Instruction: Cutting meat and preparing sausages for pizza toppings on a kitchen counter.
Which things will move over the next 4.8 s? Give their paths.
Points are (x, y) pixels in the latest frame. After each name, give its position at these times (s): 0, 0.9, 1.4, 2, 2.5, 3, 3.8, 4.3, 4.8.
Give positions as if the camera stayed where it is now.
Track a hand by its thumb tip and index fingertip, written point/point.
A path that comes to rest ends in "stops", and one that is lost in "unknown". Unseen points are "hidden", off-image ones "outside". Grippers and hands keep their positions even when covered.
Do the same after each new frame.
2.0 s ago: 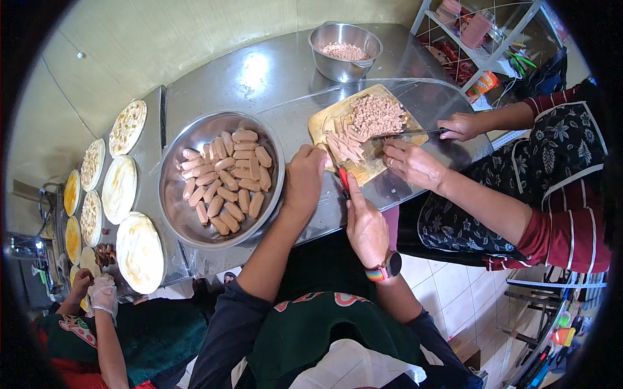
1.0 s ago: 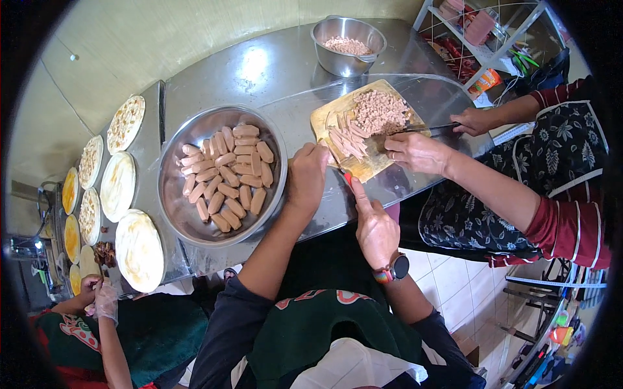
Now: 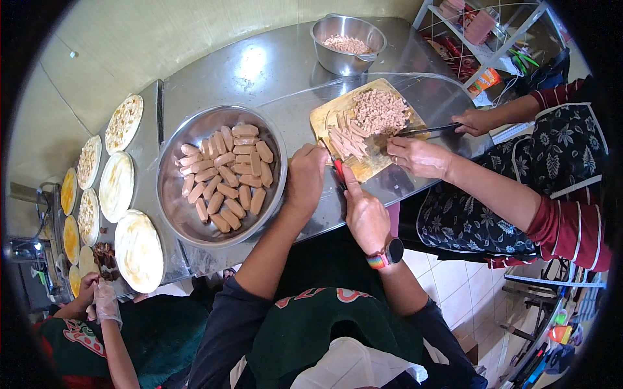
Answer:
red-handled knife: (337, 162) (359, 158) (366, 161) (344, 164) (353, 158) (348, 163) (346, 162) (341, 161) (349, 173)
pink sausage: (328, 157) (340, 144) (345, 141) (339, 143) hidden hidden hidden hidden hidden
pink sausage: hidden hidden hidden (256, 154) (292, 156) (333, 159) stops
left hand: (325, 155)/(323, 156) (335, 140)/(334, 137) (331, 151)/(329, 138) (260, 155)/(253, 153) (340, 163)/(340, 154) (327, 167)/(324, 151) (330, 154)/(330, 146) stops
right hand: (348, 195)/(348, 163) (368, 192)/(371, 161) (376, 192)/(379, 165) (356, 193)/(357, 165) (362, 187)/(364, 159) (362, 194)/(362, 165) (358, 197)/(358, 165) (352, 194)/(351, 163) (368, 211)/(360, 174)

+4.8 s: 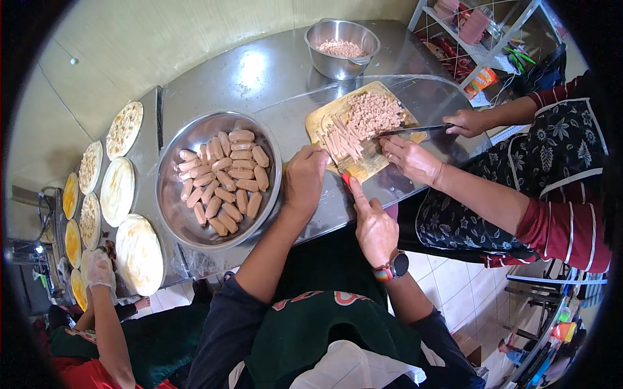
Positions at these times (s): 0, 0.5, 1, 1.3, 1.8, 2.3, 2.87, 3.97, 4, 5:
red-handled knife: (344, 175) (337, 166) (335, 167) (342, 167) (336, 166) (341, 172) (355, 163) (340, 199) (342, 200) (331, 208)
pink sausage: (328, 159) (327, 159) (327, 160) (328, 159) (326, 159) (326, 159) (334, 145) hidden hidden hidden
handful of pink sausages: hidden hidden hidden hidden hidden hidden hidden (222, 158) (224, 159) (204, 143)
left hand: (324, 157)/(324, 152) (325, 158)/(323, 157) (322, 158)/(323, 158) (323, 156)/(322, 157) (323, 157)/(322, 160) (321, 157)/(321, 154) (328, 140)/(321, 138) (225, 164)/(227, 160) (226, 169)/(229, 166) (206, 141)/(211, 121)
right hand: (363, 212)/(354, 176) (351, 200)/(349, 170) (349, 199)/(345, 170) (360, 204)/(352, 171) (354, 200)/(347, 167) (361, 209)/(350, 174) (377, 202)/(366, 170) (355, 229)/(357, 200) (354, 231)/(356, 202) (348, 238)/(348, 209)

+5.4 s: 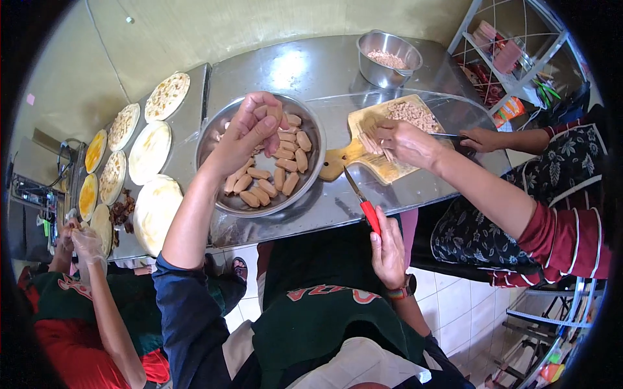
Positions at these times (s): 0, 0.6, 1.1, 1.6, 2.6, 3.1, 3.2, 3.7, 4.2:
red-handled knife: (365, 202) (395, 191) (378, 176) (371, 173) (371, 169) (385, 167) (387, 167) (383, 169) (381, 172)
handful of pink sausages: (272, 116) (363, 167) hidden hidden hidden hidden hidden (339, 134) hidden
left hand: (275, 119)/(279, 101) (368, 175)/(368, 155) (353, 155)/(353, 147) (351, 156)/(350, 151) (347, 157)/(346, 146) (358, 150)/(356, 141) (360, 148)/(358, 141) (276, 108)/(280, 96) (340, 139)/(340, 117)
right hand: (374, 233)/(379, 207) (394, 224)/(403, 200) (384, 211)/(388, 183) (382, 210)/(381, 178) (379, 202)/(381, 174) (392, 204)/(398, 175) (393, 205)/(399, 177) (390, 204)/(395, 179) (389, 202)/(394, 177)

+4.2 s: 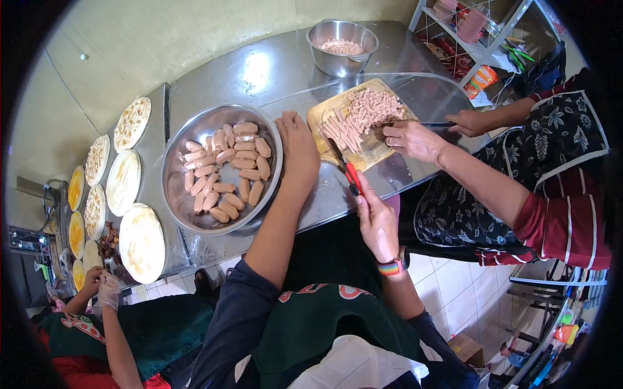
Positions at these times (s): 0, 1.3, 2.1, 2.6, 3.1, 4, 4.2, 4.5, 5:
red-handled knife: (348, 165) (340, 159) (341, 161) (347, 159) (350, 163) (336, 168) (334, 164) (336, 166) (354, 160)
left hand: (303, 137)/(300, 115) (318, 150)/(310, 136) (324, 152)/(318, 142) (319, 148)/(316, 134) (322, 153)/(319, 143) (316, 156)/(316, 152) (317, 156)/(316, 151) (313, 151)/(310, 143) (327, 147)/(321, 138)
right hand: (360, 195)/(362, 169) (355, 187)/(352, 162) (356, 193)/(352, 164) (361, 193)/(361, 164) (364, 196)/(365, 168) (355, 202)/(348, 174) (351, 198)/(344, 169) (351, 199)/(346, 170) (367, 194)/(368, 166)

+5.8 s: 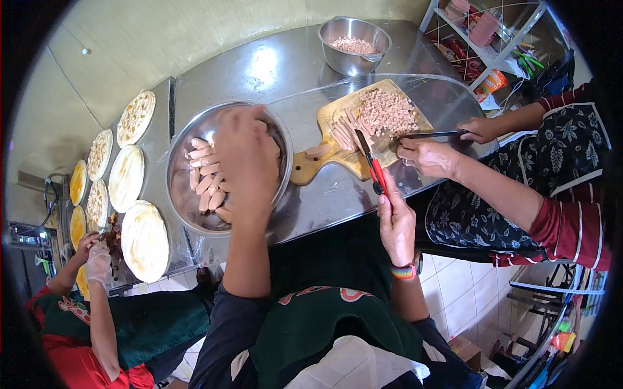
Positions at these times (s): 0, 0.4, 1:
red-handled knife: (373, 161) (358, 166) (345, 162)
handful of pink sausages: (317, 150) (324, 152) (332, 154)
left hand: (263, 130)/(267, 113) (324, 154)/(321, 140) (327, 152)/(326, 140)
right hand: (382, 196)/(384, 171) (371, 202)/(372, 174) (360, 198)/(356, 169)

